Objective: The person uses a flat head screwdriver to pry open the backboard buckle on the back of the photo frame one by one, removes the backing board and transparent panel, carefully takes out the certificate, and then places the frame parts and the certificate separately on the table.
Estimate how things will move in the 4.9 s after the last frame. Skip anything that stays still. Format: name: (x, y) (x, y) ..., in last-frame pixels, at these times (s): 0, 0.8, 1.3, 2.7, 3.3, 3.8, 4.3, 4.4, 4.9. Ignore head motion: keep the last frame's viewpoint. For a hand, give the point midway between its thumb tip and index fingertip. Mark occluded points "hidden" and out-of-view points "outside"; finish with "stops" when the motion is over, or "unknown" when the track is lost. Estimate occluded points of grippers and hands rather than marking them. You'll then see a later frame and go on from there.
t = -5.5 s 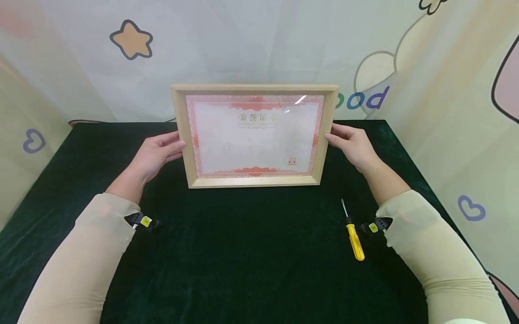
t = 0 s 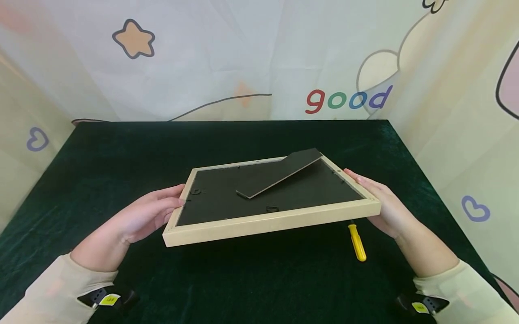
wooden photo frame: (266, 193) (261, 198) (261, 199) (261, 204) stops
yellow-handled flat head screwdriver: (355, 237) (355, 237) (355, 237) (355, 237) (355, 237) (354, 232) (359, 200) (349, 196) (284, 195)
left hand: (196, 192) (200, 192) (203, 193) (203, 196) (202, 201) (207, 214) stops
right hand: (349, 174) (336, 187) (331, 188) (329, 193) (340, 192) (347, 215) (350, 194) (342, 192) (287, 197)

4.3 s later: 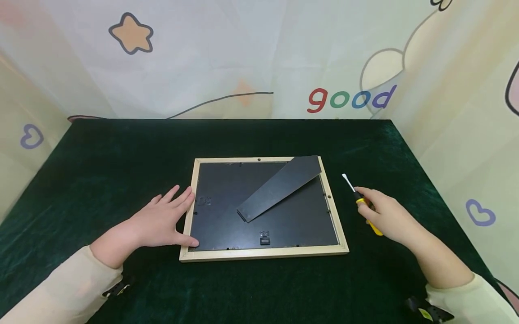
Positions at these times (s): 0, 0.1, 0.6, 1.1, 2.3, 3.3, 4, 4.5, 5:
yellow-handled flat head screwdriver: (362, 204) (353, 200) (286, 199) (253, 206) (228, 210) (223, 210) (223, 206) stops
right hand: (352, 197) (344, 194) (288, 199) (260, 202) (239, 209) (233, 209) (229, 200) (231, 201) (238, 198)

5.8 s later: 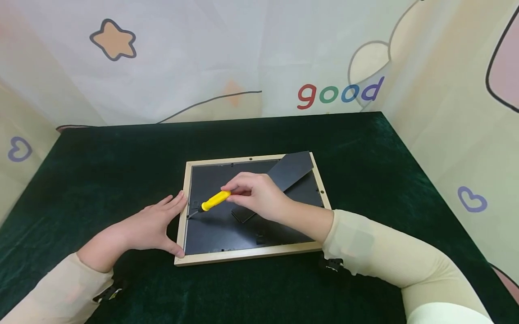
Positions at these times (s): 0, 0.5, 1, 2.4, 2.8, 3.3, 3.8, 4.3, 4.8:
yellow-handled flat head screwdriver: (208, 204) (205, 201) (193, 200) (214, 195) (211, 196) (197, 195) (196, 206) stops
right hand: (232, 195) (225, 190) (206, 189) (236, 188) (234, 190) (212, 191) (211, 202) stops

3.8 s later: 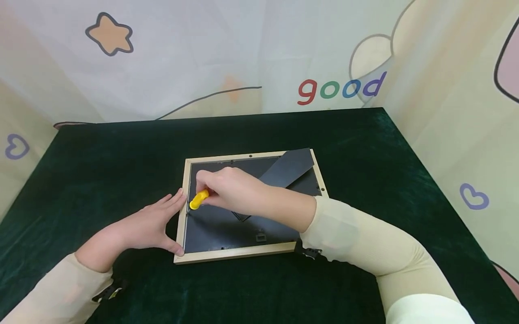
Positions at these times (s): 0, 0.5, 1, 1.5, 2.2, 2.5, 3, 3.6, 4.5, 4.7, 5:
yellow-handled flat head screwdriver: (195, 203) (193, 201) (195, 203) (186, 201) (177, 200) (187, 197) (235, 185) (233, 203) (225, 212) (221, 217) (215, 229)
right hand: (210, 199) (206, 199) (207, 198) (192, 197) (180, 194) (195, 187) (240, 164) (239, 183) (230, 196) (224, 203) (215, 219)

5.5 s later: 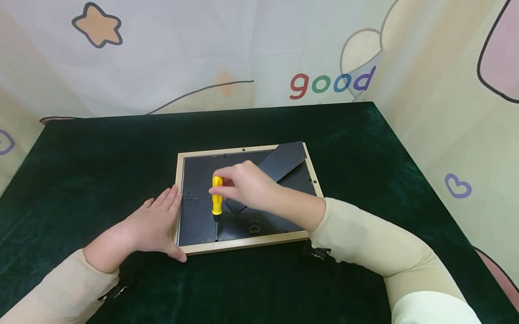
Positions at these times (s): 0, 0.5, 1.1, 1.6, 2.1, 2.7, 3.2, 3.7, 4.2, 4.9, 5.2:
yellow-handled flat head screwdriver: (217, 208) (211, 214) (220, 235) (242, 215) (275, 193) (285, 195) (286, 195) (283, 197) (278, 201) (286, 197) (283, 201)
right hand: (220, 194) (212, 202) (225, 231) (248, 198) (277, 170) (282, 170) (282, 171) (279, 177) (273, 186) (283, 178) (280, 184)

